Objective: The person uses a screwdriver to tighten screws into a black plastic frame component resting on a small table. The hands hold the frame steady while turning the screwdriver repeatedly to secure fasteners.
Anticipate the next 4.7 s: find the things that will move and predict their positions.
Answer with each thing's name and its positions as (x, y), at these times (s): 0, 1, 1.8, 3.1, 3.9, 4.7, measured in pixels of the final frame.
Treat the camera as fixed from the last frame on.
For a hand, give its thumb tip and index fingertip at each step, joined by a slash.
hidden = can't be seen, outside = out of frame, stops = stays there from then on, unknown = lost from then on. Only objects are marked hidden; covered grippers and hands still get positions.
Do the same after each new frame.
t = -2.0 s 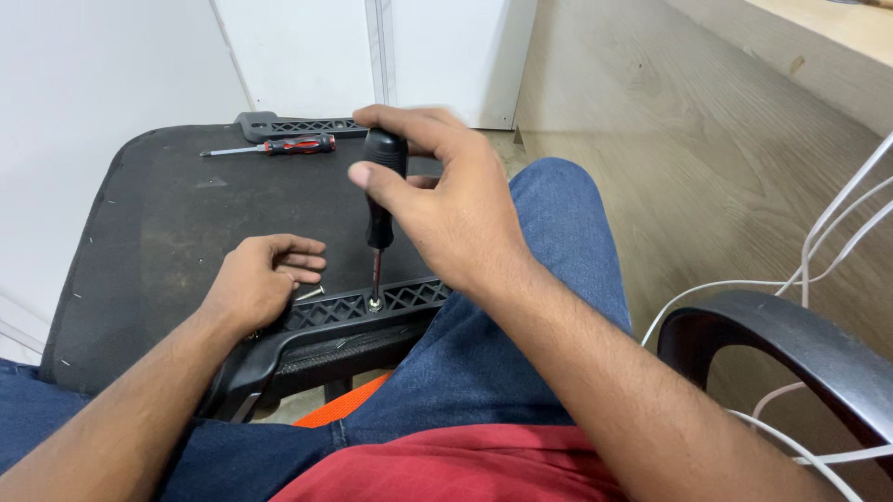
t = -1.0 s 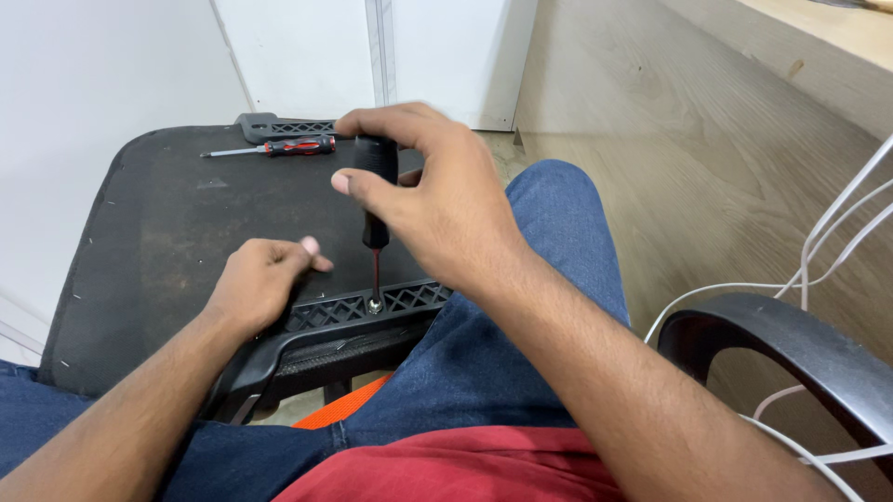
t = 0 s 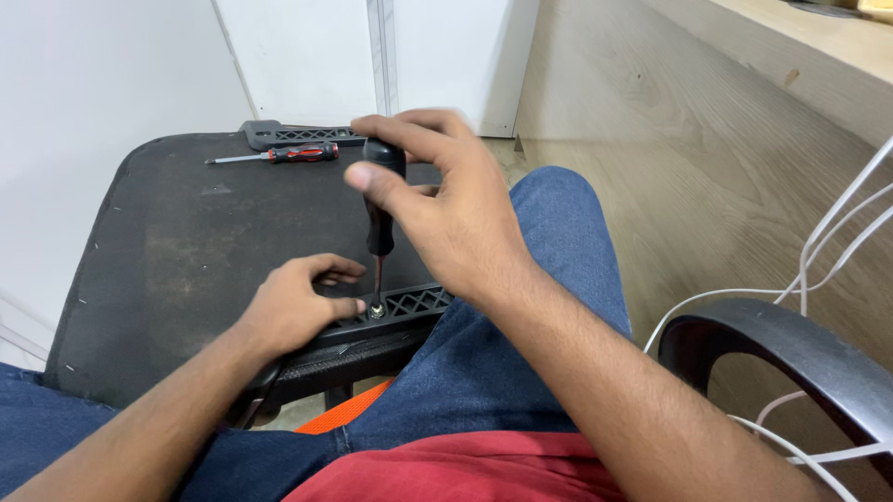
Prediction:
left hand: (360, 307)/(358, 270) (370, 321)/(364, 293) (370, 318)/(370, 306) stops
right hand: (360, 177)/(359, 133) (359, 198)/(362, 150) (395, 174)/(377, 112) (369, 196)/(366, 155) (393, 174)/(369, 130) (398, 172)/(366, 127)

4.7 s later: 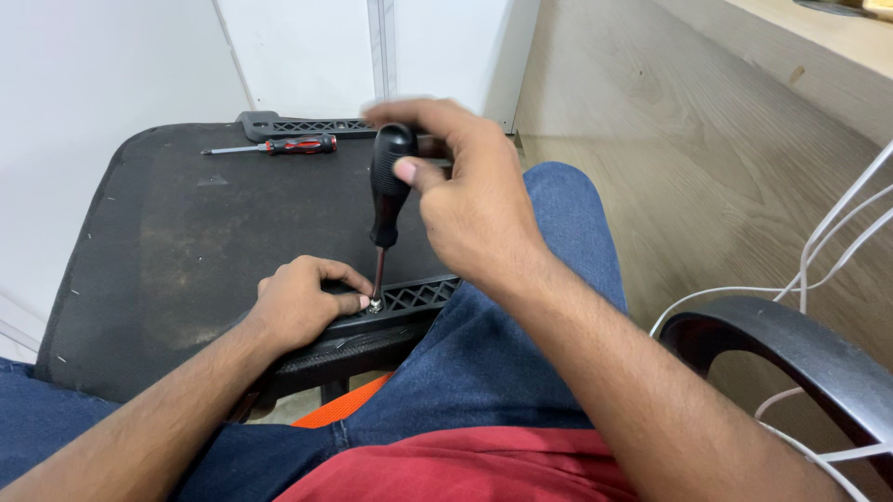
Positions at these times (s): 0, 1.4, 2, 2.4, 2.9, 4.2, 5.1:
black-handled screwdriver: (386, 209) (385, 214) (387, 211) (384, 214) (380, 216) (376, 221) (368, 218)
left hand: (362, 304)/(367, 295) (374, 312)/(369, 297) (377, 311)/(364, 303) (371, 312)/(376, 297) (378, 314)/(359, 309) stops
right hand: (398, 161)/(366, 115) (377, 171)/(368, 135) (384, 159)/(374, 116) (370, 161)/(369, 134) (366, 180)/(364, 151) (346, 170)/(342, 134) (365, 168)/(335, 120)

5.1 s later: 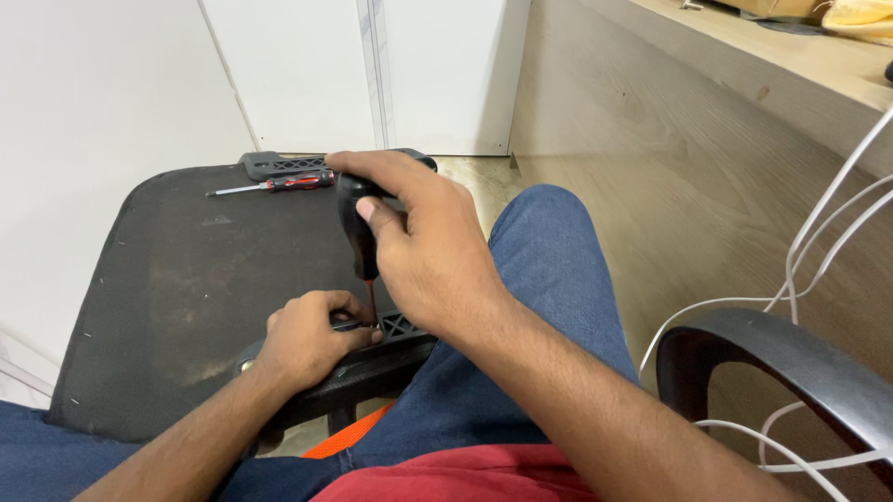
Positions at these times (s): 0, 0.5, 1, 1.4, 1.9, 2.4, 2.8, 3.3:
right hand: (358, 202)/(330, 159) (362, 216)/(336, 169) (335, 219)/(303, 176) (350, 217)/(324, 166) (345, 219)/(313, 163) (346, 218)/(310, 174) (354, 217)/(332, 171) (355, 217)/(332, 173)

